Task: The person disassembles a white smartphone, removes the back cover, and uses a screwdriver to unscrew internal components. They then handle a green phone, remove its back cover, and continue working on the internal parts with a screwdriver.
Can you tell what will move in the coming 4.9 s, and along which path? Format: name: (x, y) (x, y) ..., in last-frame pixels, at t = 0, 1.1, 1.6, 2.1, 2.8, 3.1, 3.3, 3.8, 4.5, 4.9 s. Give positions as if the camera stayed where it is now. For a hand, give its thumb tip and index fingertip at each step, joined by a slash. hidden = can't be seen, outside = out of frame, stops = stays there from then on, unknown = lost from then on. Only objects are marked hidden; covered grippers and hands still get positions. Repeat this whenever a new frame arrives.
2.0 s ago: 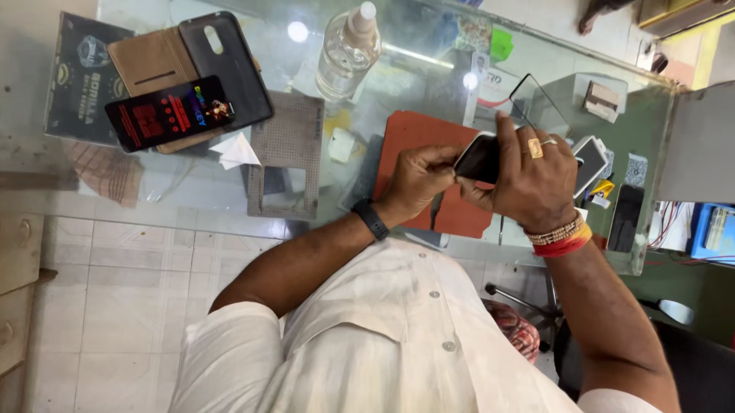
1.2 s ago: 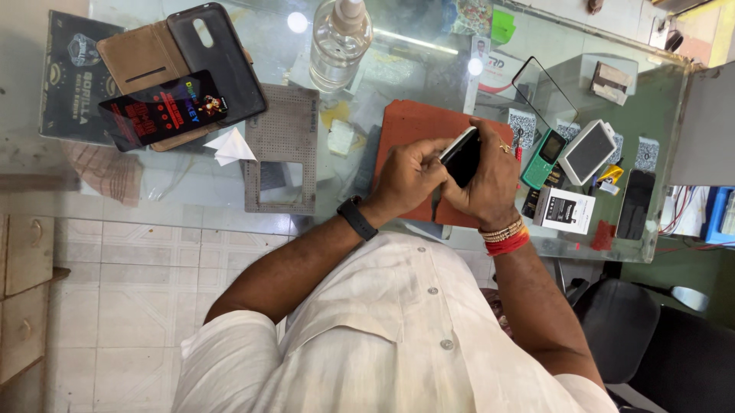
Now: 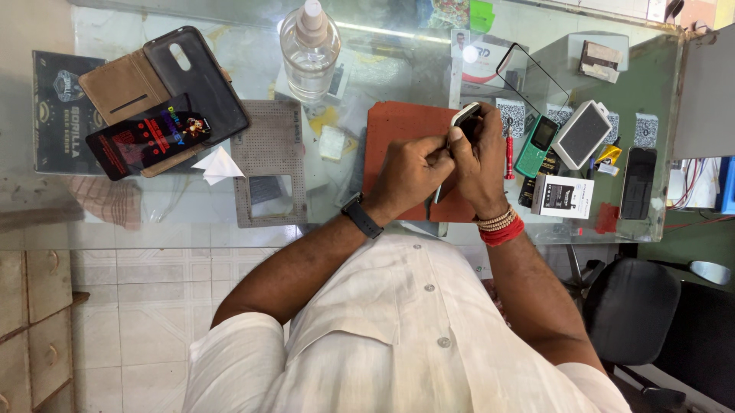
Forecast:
white smartphone: (456, 146) (465, 141) (471, 145) (474, 149) (499, 149) (505, 154) (510, 157) (517, 155) (434, 130) (433, 132)
left hand: (449, 153)/(451, 142) (459, 158)/(459, 150) (448, 183)/(450, 178) (441, 187)/(450, 174) (458, 182)/(466, 167) (463, 186)/(470, 173) (467, 188)/(476, 175) (472, 180)/(465, 148) (419, 115)/(399, 66) (448, 133)/(420, 72)
right hand: (452, 122)/(469, 102) (461, 128)/(480, 110) (487, 122)/(492, 111) (503, 116)/(501, 109) (546, 118)/(514, 121) (553, 127)/(518, 128) (556, 132)/(520, 132) (582, 138)/(541, 122) (472, 165)/(490, 130) (461, 183)/(464, 153)

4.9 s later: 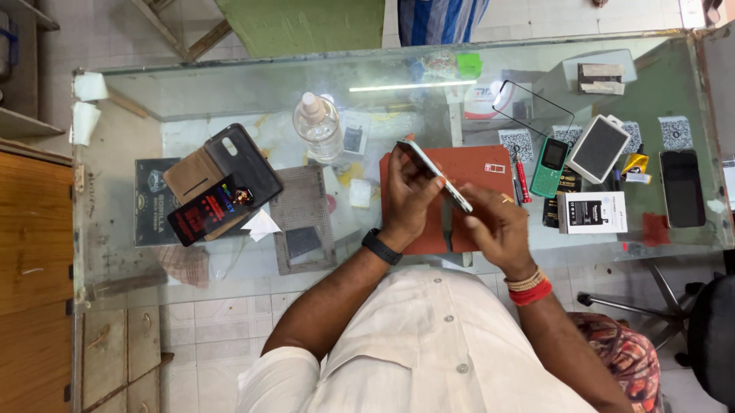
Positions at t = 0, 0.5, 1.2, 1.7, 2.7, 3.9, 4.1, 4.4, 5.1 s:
white smartphone: (434, 173) (452, 178) (469, 221) (465, 250) (466, 234) (477, 190) (482, 191) (480, 189) (488, 180)
left hand: (447, 172)/(415, 124) (473, 196)/(443, 137) (467, 241)/(471, 180) (449, 265)/(476, 214) (441, 249)/(486, 200) (478, 211)/(485, 149) (478, 213)/(484, 153) (477, 211)/(480, 146) (481, 203)/(487, 148)
right hand: (470, 215)/(466, 187) (479, 168)/(478, 153) (502, 231)/(496, 222) (493, 267)/(483, 255) (493, 256)/(486, 236) (503, 202)/(494, 183) (507, 198)/(498, 175) (505, 197)/(496, 172) (506, 183)/(504, 153)

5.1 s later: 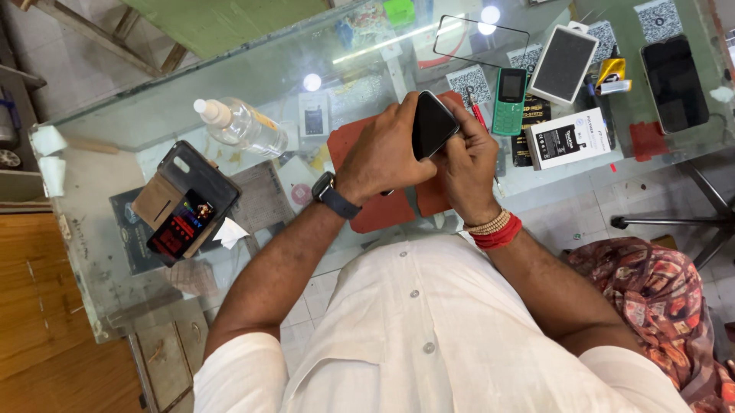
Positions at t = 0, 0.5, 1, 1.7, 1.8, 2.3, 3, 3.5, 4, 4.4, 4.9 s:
white smartphone: (427, 133) (412, 129) (404, 128) (391, 145) (388, 146) (389, 138) (388, 141) (394, 163) (408, 165) (422, 146) (400, 162)
left hand: (425, 160)/(418, 98) (417, 144)/(419, 110) (405, 114)/(419, 108) (389, 116)/(422, 116) (387, 117)/(421, 118) (400, 109)/(412, 125) (391, 112)/(413, 121) (408, 149)/(432, 146) (424, 146)/(442, 128) (380, 142)/(381, 112) (388, 149)/(397, 122)
right hand: (448, 131)/(438, 99) (447, 117)/(434, 86) (447, 113)/(435, 81) (441, 135)/(424, 110) (437, 137)/(420, 113) (365, 181)/(372, 171) (409, 194)/(414, 191) (423, 182)/(428, 141) (434, 160)/(438, 152) (453, 146)/(459, 134) (404, 174)/(404, 148)

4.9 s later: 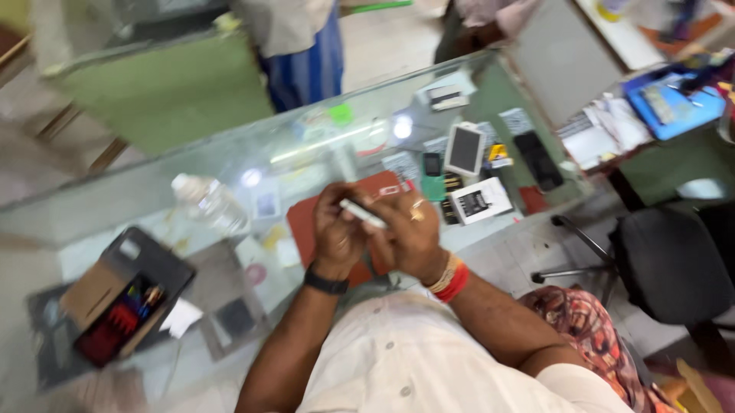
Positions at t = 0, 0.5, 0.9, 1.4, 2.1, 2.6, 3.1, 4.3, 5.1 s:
white smartphone: (363, 215) (369, 217) (354, 214) (375, 206) (390, 218) (364, 214) (348, 194) (345, 204) (372, 206)
left hand: (352, 207)/(356, 186) (353, 213)/(363, 205) (337, 209)/(346, 199) (376, 217)/(368, 186) (371, 212)/(367, 200) (335, 196)/(331, 180) (344, 195)/(345, 178) (355, 211)/(344, 194) (385, 209)/(381, 198)
right hand: (368, 223)/(368, 200) (369, 228)/(371, 204) (365, 234)/(364, 207) (389, 215)/(386, 199) (401, 224)/(404, 212) (392, 225)/(380, 213) (382, 217)/(383, 206) (371, 209)/(369, 204) (387, 205)/(385, 183)

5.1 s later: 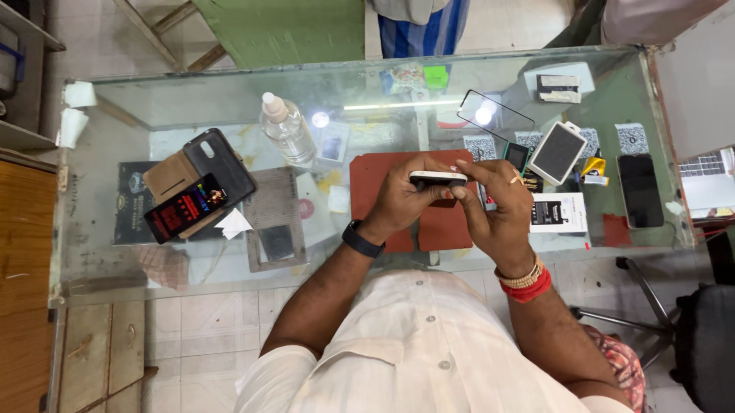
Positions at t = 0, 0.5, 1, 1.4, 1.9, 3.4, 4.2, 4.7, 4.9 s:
white smartphone: (438, 182) (432, 182) (442, 191) (458, 195) (450, 199) (414, 204) (423, 193) (429, 181) (442, 171)
left hand: (449, 190)/(449, 178) (443, 181)/(437, 171) (417, 171)/(425, 165) (454, 189)/(449, 178) (452, 195)/(449, 186) (399, 179)/(412, 176) (407, 173)/(418, 166) (414, 159)/(421, 151) (425, 159)/(434, 152)
right hand: (454, 186)/(461, 163) (456, 194)/(474, 154) (456, 212)/(465, 180) (479, 206)/(484, 198) (474, 209)/(474, 195) (435, 214)/(439, 197) (444, 201)/(447, 184) (445, 192)/(454, 169) (459, 183)/(473, 154)

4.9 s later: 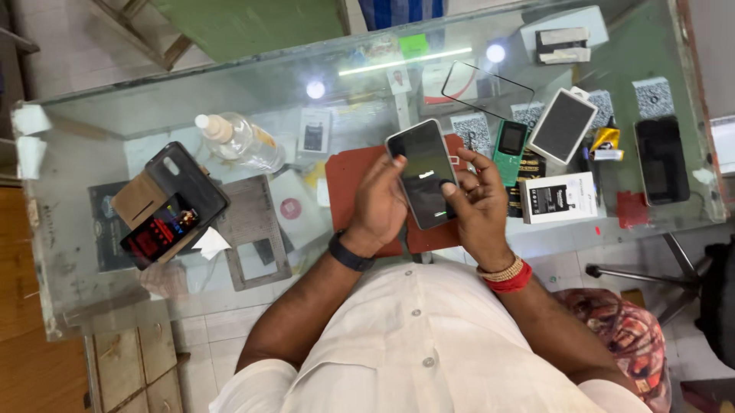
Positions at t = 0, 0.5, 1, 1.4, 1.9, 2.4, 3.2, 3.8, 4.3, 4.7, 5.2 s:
white smartphone: (424, 174) (387, 169) (383, 186) (380, 189) (388, 190) (393, 187) (395, 184) (377, 175) (353, 160) (351, 144) (364, 108)
small SIM card tray: (454, 159) (454, 159) (442, 162) (444, 158) (421, 182) hidden hidden hidden hidden hidden hidden
left hand: (402, 162)/(412, 152) (386, 176)/(380, 158) (379, 196)/(376, 186) (366, 196)/(370, 181) (374, 193)/(381, 181) (378, 190)/(385, 179) (375, 188)/(383, 174) (367, 181)/(367, 166) (342, 170)/(339, 156) (351, 152)/(337, 132) (372, 139)/(347, 86)
right hand: (444, 187)/(458, 151) (460, 160)/(462, 155) (440, 161)/(443, 157) (446, 157)/(448, 153) (424, 178)/(419, 177) (428, 177)/(417, 176) (421, 176)/(427, 164) (420, 188)/(442, 142) (526, 180)/(550, 168) (482, 167)/(525, 148) (492, 156)/(535, 127)

